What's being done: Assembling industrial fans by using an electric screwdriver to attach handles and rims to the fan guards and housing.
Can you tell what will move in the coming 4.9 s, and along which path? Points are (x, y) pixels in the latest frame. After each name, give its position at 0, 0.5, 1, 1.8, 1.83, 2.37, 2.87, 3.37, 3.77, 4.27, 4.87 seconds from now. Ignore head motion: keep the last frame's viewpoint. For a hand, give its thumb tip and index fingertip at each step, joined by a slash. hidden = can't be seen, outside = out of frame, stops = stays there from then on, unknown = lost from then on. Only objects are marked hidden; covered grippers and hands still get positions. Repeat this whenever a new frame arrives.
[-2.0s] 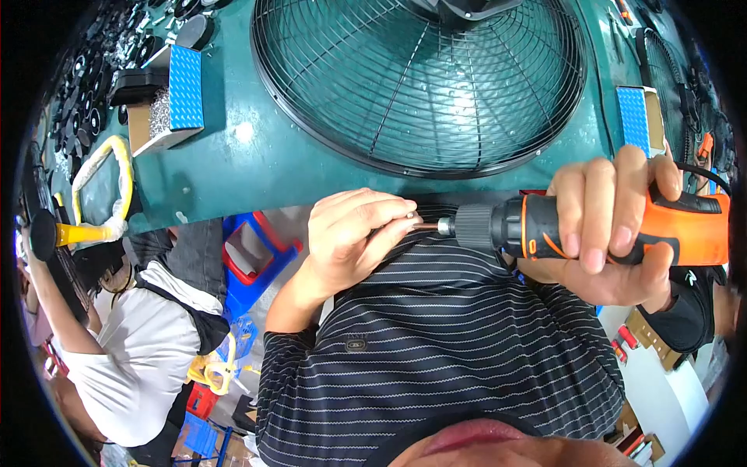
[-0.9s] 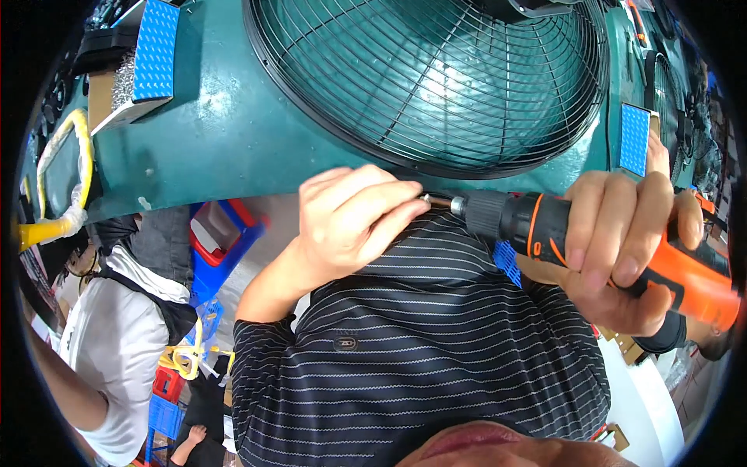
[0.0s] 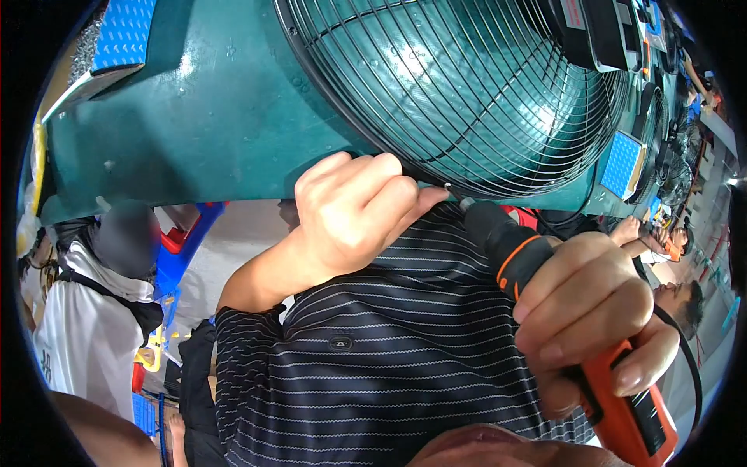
orange and black electric screwdriver: (566, 321) (566, 317) (570, 311) (583, 221) (578, 216) (614, 177) (678, 207) (615, 204) (607, 224) (579, 189) (627, 132)
black wire fan guard assembly with handle: (467, 53) (467, 53) (467, 53) (495, 11) (496, 11) outside outside outside outside outside (488, 3)
left hand: (430, 199)/(393, 205) (430, 202)/(400, 200) (425, 204)/(389, 210) (370, 165)/(429, 51) (370, 164)/(433, 51) (438, 173)/(456, 81) (123, 34)/(113, 28) (100, 38)/(102, 32) (157, 6)/outside outside (339, 123)/(330, 118)
right hand: (528, 412)/(623, 385) (532, 402)/(622, 385) (532, 400)/(595, 398) (582, 214)/(587, 190) (571, 213)/(576, 187) (628, 161)/(628, 137) (698, 246)/(705, 236) (659, 242)/(673, 234) (621, 219)/(619, 199) (590, 167)/(586, 145) (624, 125)/(619, 110)

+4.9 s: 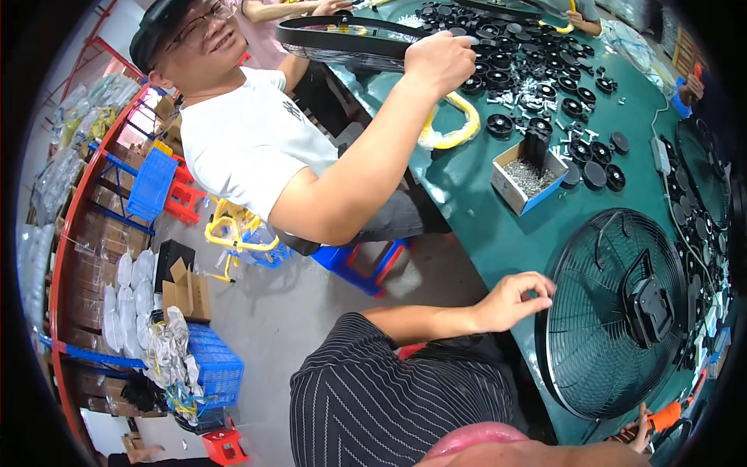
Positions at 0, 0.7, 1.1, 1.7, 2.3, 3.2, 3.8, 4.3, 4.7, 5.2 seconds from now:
orange and black electric screwdriver: (644, 426) (608, 451) (609, 455) (597, 444) (581, 439) (612, 368) (605, 388) (599, 394) (621, 428) (586, 457)
black wire fan guard assembly with handle: (614, 311) (592, 329) (592, 329) (592, 329) (592, 329) (592, 329) (592, 329) (592, 329) (592, 329) (616, 315)
small silver screw: hidden (541, 399) (527, 400) (511, 406) (579, 373) (581, 342) (579, 346) (582, 349) (577, 354) hidden
left hand: (549, 303)/(546, 301) (540, 399)/(545, 395) (535, 403)/(544, 396) (519, 398)/(534, 397) (542, 385)/(536, 377) (548, 364)/(578, 341) (534, 367)/(572, 345) (536, 369)/(573, 346) (561, 331)/(585, 275) (594, 268)/(585, 219)
right hand: (645, 417)/(648, 411) (622, 464)/(642, 441) outside/(632, 444) (615, 463)/(637, 434) (560, 464)/(601, 446) (602, 394)/(640, 346) (593, 411)/(637, 373) (581, 413)/(622, 387) (617, 451)/(648, 423) (594, 446)/(604, 437)

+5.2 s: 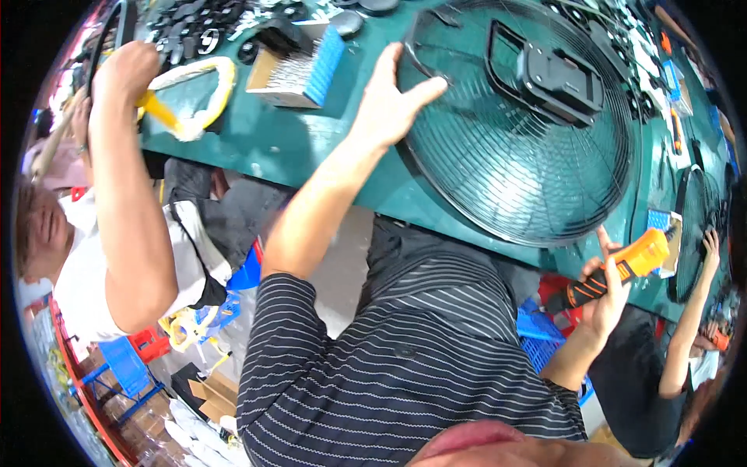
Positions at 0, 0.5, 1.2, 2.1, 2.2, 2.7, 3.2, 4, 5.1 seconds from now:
orange and black electric screwdriver: (609, 276) (656, 240) (652, 259) (616, 292) (612, 294) (606, 297) (599, 279) (571, 272) (513, 209)
black wire fan guard assembly with handle: (519, 114) (509, 134) stops
small silver screw: hidden hidden hidden (478, 257) (476, 258) (476, 274) (477, 258) (488, 202) (457, 176)
left hand: (444, 86)/(399, 48) (308, 68)/(310, 55) (296, 71)/(298, 67) (470, 259)/(484, 251) (467, 259)/(482, 252) (469, 273)/(480, 273) (469, 260)/(481, 255) (473, 233)/(449, 233) (468, 235)/(446, 227)
right hand: (610, 261)/(614, 242) (670, 221)/(664, 206) (651, 241)/(662, 226) (661, 330)/(675, 275) (652, 334)/(669, 278) (636, 333)/(658, 278) (635, 315)/(659, 253) (563, 347)/(612, 283) (483, 266)/(518, 194)

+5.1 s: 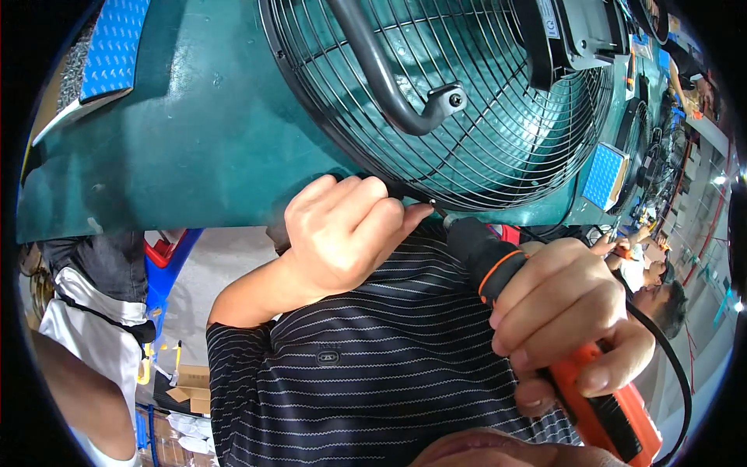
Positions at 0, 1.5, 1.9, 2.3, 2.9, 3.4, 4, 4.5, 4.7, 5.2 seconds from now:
orange and black electric screwdriver: (554, 327) (606, 241) (613, 240) (612, 245) (609, 244) (614, 264) (589, 324) (563, 345) stops
small silver screw: hidden hidden hidden hidden hidden hidden (401, 233) (447, 236) hidden hidden
left hand: (412, 214)/(386, 222) (418, 221)/(470, 235) (88, 63)/(84, 54) unknown
right hand: (506, 396)/(591, 388) (620, 229)/(629, 220) (618, 218)/(632, 210) (621, 226)/(634, 215) (618, 226)/(630, 217) (621, 255)/(639, 240) (603, 359)/(632, 327) (550, 385)/(590, 369) (538, 390)/(583, 377) (536, 395)/(598, 373)

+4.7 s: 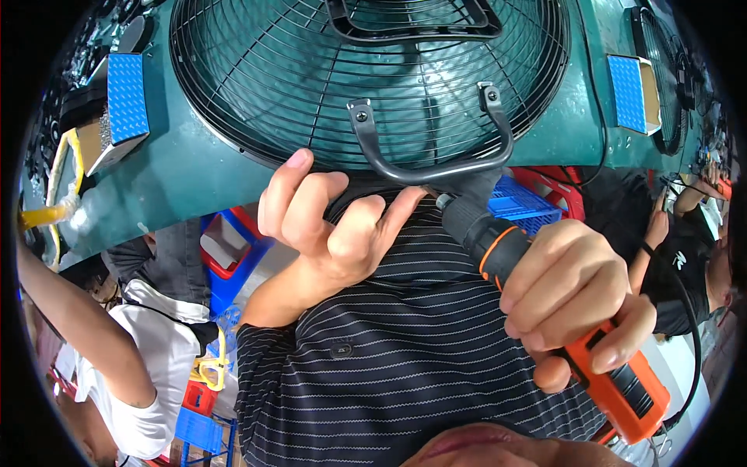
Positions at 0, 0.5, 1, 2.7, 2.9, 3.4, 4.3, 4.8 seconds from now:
orange and black electric screwdriver: (558, 306) (505, 290) (452, 288) (544, 297) (548, 296) (604, 268) (606, 191) (596, 165)
left hand: (413, 185)/(372, 199) (407, 176)/(371, 174) (393, 181)/(358, 173) (404, 195)/(399, 189) (401, 195)/(397, 192) (397, 202)/(412, 201) (377, 202)/(395, 177) (385, 231)/(383, 214)
right hand: (530, 387)/(602, 368) (476, 386)/(556, 345) (426, 359)/(482, 337) (600, 372)/(602, 301) (595, 411)/(578, 318) (658, 376)/(682, 280) (634, 203)/(603, 155) (618, 166)/(591, 138)

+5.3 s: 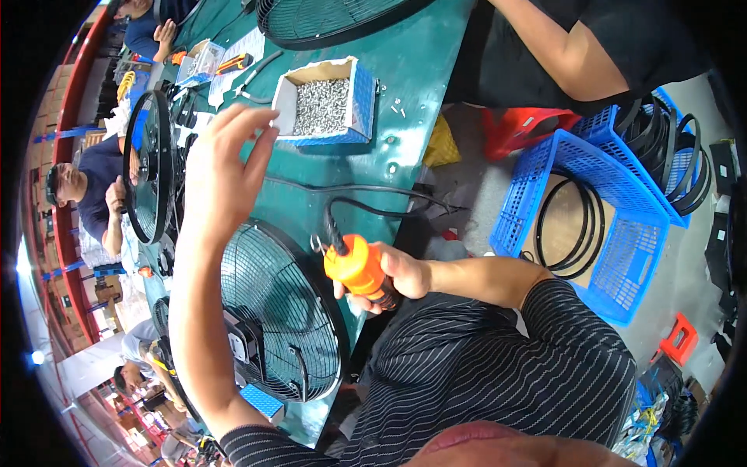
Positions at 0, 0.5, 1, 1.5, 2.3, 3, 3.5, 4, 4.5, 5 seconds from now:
orange and black electric screwdriver: (365, 277) (356, 277) (358, 281) (359, 277) (294, 412) (301, 428) (314, 430) (288, 428) (283, 428) (290, 429)
left hand: (270, 138)/(270, 123) (366, 66)/(370, 58) (365, 76)/(364, 75) (176, 204)/(183, 201) (357, 399)/(335, 406) (367, 393)/(348, 393) (344, 374)/(315, 395) (344, 371)/(317, 388) (345, 372)/(314, 386) (327, 381)/(315, 386)
right hand: (390, 251)/(341, 296) (379, 266)/(328, 299) (376, 273)/(341, 308) (380, 257)/(336, 290) (281, 443)/(247, 409) outside/(278, 445) outside/(297, 461) (300, 464)/(265, 442) (295, 457)/(261, 435) (303, 459)/(274, 445)

